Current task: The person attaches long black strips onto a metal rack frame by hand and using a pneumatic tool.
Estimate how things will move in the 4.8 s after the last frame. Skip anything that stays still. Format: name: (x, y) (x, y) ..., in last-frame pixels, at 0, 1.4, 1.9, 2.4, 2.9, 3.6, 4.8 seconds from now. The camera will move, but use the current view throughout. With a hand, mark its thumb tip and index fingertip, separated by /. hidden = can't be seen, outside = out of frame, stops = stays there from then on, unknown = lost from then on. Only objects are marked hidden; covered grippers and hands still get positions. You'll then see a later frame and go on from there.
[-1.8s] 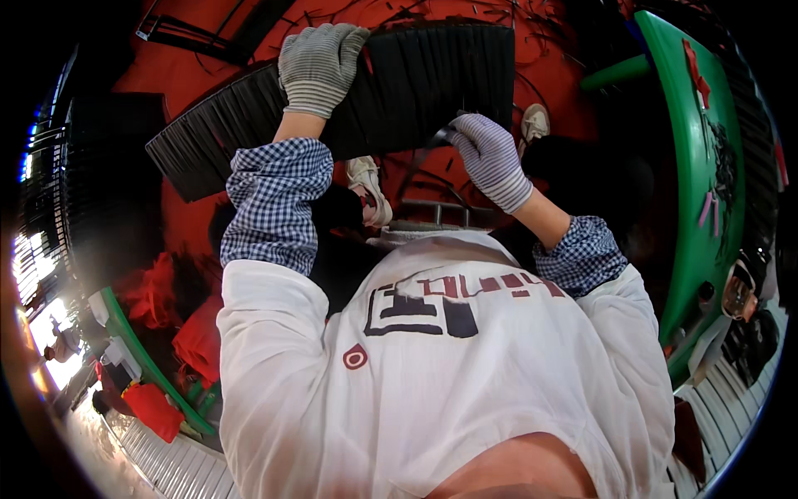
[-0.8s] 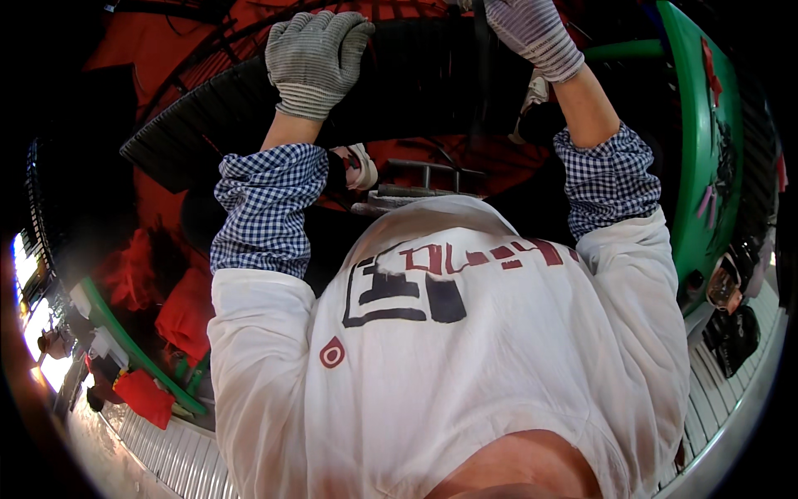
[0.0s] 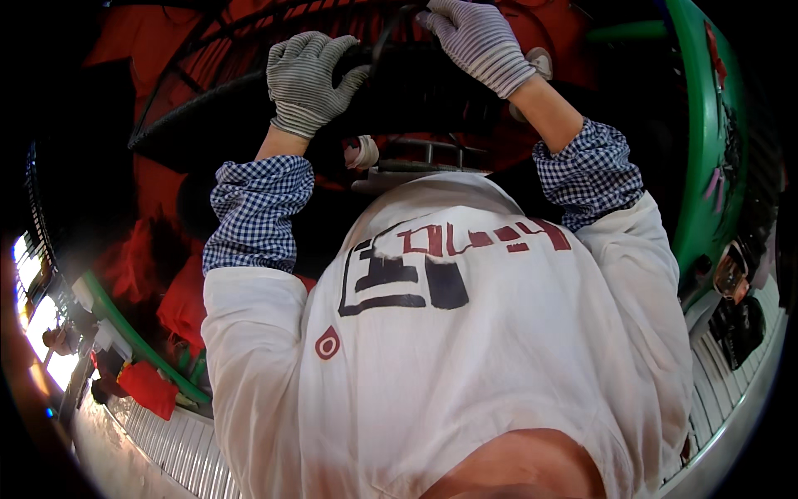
black metal rack frame: (343, 69) (338, 60) (353, 60) (357, 52) (313, 32) (296, 49) (293, 46)
long black strip: (389, 27) hidden hidden hidden (434, 7) (414, 33) (405, 29)
left hand: (364, 61)/(349, 38) (395, 111)/(389, 96) (353, 15)/(357, 10) (383, 12)/(370, 16) (407, 29)/(385, 22) (422, 49)/(401, 31) (411, 42)/(391, 30)
right hand: (430, 20)/(437, 26) outside outside outside (435, 6)/(443, 10) (419, 23)/(424, 28) (402, 14)/(411, 22)

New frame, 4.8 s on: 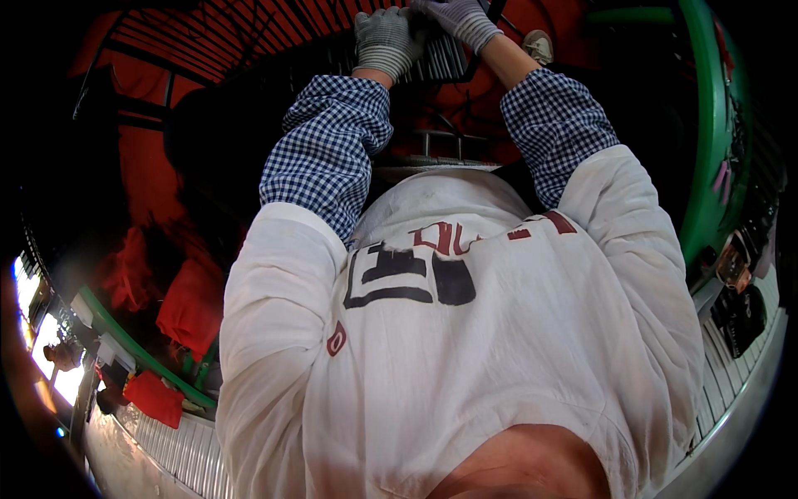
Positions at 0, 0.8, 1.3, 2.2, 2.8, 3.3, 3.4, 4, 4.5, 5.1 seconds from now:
black metal rack frame: (287, 37) (301, 27) (307, 34) (307, 35) (304, 34) (308, 34) (307, 34) (304, 37) (308, 42) (312, 40)
long black strip: (416, 19) hidden hidden (443, 40) (455, 22) (441, 24) (446, 28) (444, 31) (435, 37) (436, 47)
left hand: (423, 34)/(399, 20) (432, 27)/(415, 12) (431, 36)/(426, 25) (441, 32)/(437, 18) (450, 24)/(431, 18) (434, 20)/(426, 18) (438, 21)/(429, 19) (440, 27)/(421, 14) (443, 43)/(419, 35) (440, 44)/(424, 24)
right hand: (413, 1)/(423, 11) (435, 10)/(438, 8) (441, 4)/(443, 6) (444, 48)/(442, 49) outside/(460, 8) (453, 43)/(449, 23) (456, 44)/(456, 26) (453, 32)/(449, 25) (439, 31)/(432, 20) (421, 50)/(418, 42)

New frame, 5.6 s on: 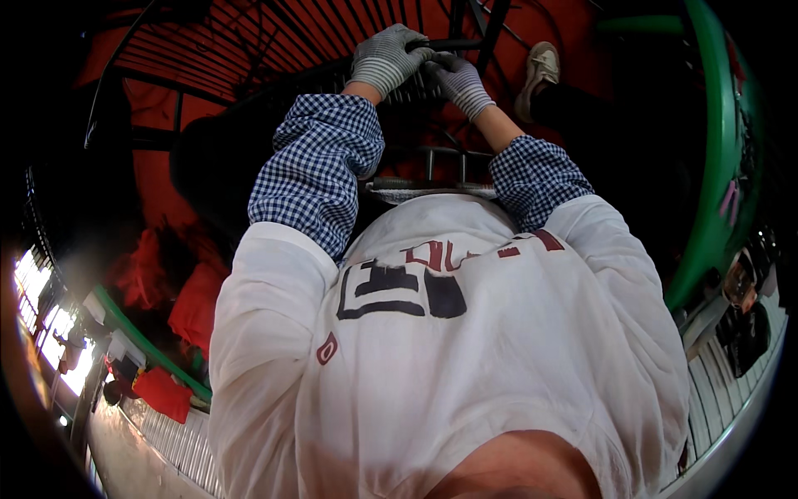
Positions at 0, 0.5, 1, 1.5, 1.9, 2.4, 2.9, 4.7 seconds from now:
black metal rack frame: (293, 60) (292, 57) (290, 62) (297, 58) (300, 56) (300, 55) (299, 59) (358, 1)
long black strip: (430, 56) (442, 57) (443, 60) (434, 46) (451, 56) (444, 67) (437, 67) hidden
left hand: (431, 49)/(417, 37) (427, 50)/(426, 35) (436, 49)/(422, 40) (431, 43)/(421, 33) (436, 48)/(427, 42) (430, 47)/(427, 39) (437, 50)/(428, 41) (443, 30)/(436, 27)
right hand: (425, 62)/(429, 56) (447, 53)/(441, 61) (440, 60)/(441, 64) (447, 52)/(435, 37) (451, 70)/(451, 54) (440, 68)/(439, 67) (430, 76)/(437, 67) (654, 339)/(653, 352)

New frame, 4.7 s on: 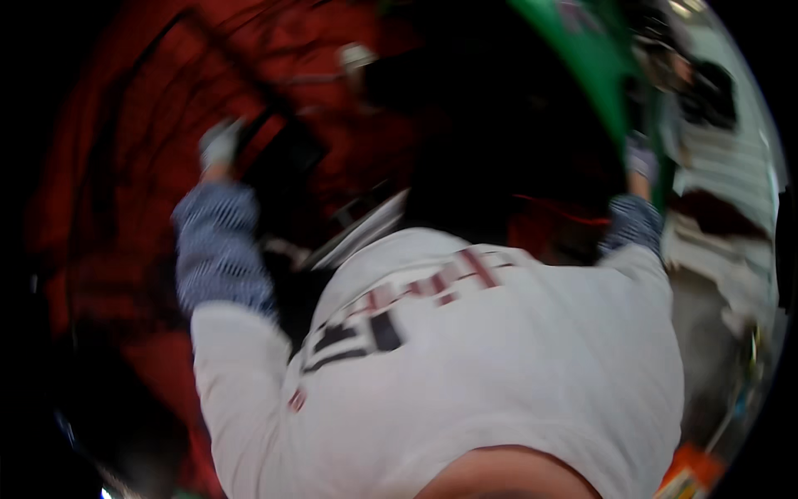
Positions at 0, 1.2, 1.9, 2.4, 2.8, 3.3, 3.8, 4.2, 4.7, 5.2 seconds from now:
black metal rack frame: (187, 137) (181, 200) (180, 218) (182, 217) (182, 218) (181, 213) (181, 186) (181, 165) (185, 211) (188, 221)
pneumatic staple gun: (636, 112) (430, 23) (286, 163) (284, 159) (286, 159) (280, 162) (585, 63) hidden hidden hidden
pink-handled cutters: (576, 15) (576, 15) (576, 15) (576, 15) (576, 15) (576, 15) (576, 15) (576, 15) (579, 24) (379, 64)
left hand: (252, 106)/(250, 109) (252, 112)/(248, 119) (247, 122)/(247, 140) (246, 123)/(243, 145) (247, 123)/(243, 145) (247, 120)/(248, 139) (259, 146)/(247, 147) (249, 144)/(244, 148) (232, 139)/(234, 139) (250, 142)/(243, 124)
right hand: (636, 144)/(648, 155) (479, 67)/(480, 39) (333, 155)/(301, 139) (327, 151)/(298, 134) (329, 151)/(297, 136) (330, 148)/(301, 132) (594, 86)/(607, 74) (605, 75)/(626, 71) (562, 5)/(581, 6) (385, 57)/(367, 39)

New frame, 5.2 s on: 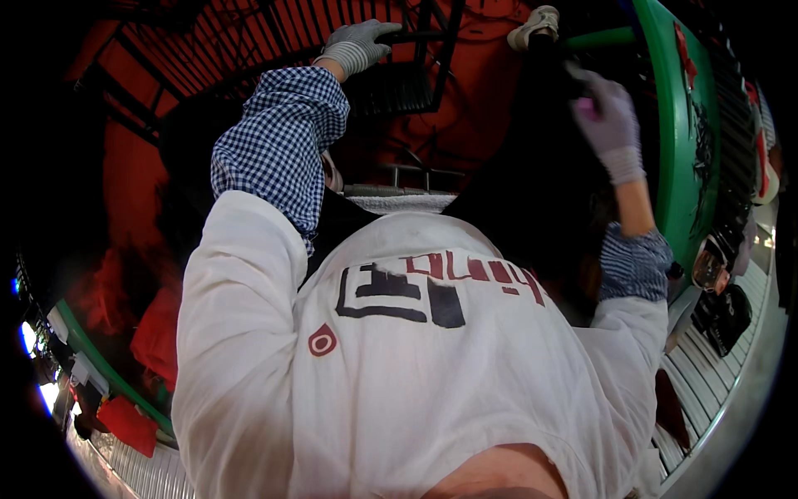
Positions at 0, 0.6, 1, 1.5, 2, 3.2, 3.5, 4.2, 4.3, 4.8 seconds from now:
black metal rack frame: (268, 52) (263, 58) (267, 55) (273, 40) (294, 3) (332, 22) (341, 15) outside (344, 10) (341, 65)
pink-handled cutters: (583, 100) (431, 43) (438, 45) (693, 144) (691, 205) stops
left hand: (391, 39)/(399, 20) (389, 39)/(406, 25) (396, 39)/(410, 28) (400, 44)/(391, 37) (396, 30)/(388, 11) outside outside (306, 41)/(306, 9) (304, 29)/outside (357, 22)/outside
right hand: (574, 93)/(576, 68) (439, 53)/(443, 30) (448, 52)/(444, 27) (671, 114)/(696, 114) (595, 19)/(592, 8) (431, 12)/(438, 2) (385, 85)/(390, 59) (403, 40)/(396, 20) (415, 25)/(406, 1) (495, 18)/outside

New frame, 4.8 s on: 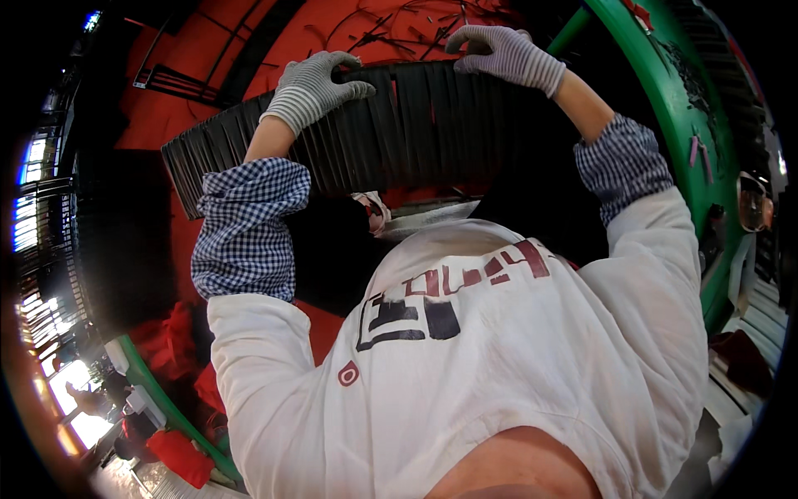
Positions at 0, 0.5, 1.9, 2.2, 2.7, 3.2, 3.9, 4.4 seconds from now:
black metal rack frame: (362, 125) (367, 145) (331, 59) (354, 79) (352, 96) (362, 93) (367, 124) (373, 107)
long black strip: hidden hidden hidden hidden hidden hidden (426, 66) (451, 93)
left hand: (364, 92)/(344, 58) (342, 151)/(330, 116) (269, 11)/(245, 5) (309, 39)/(296, 32) (365, 48)/(357, 17) (407, 40)/(408, 20) (410, 65)/(410, 40) (400, 44)/(409, 26)
right hand: (452, 59)/(442, 43) (474, 77)/(492, 89) (498, 62)/(497, 53) (500, 105)/(500, 97) (464, 123)/(469, 116) (423, 89)/(433, 67) (418, 71)/(426, 64) (473, 148)/(470, 157)

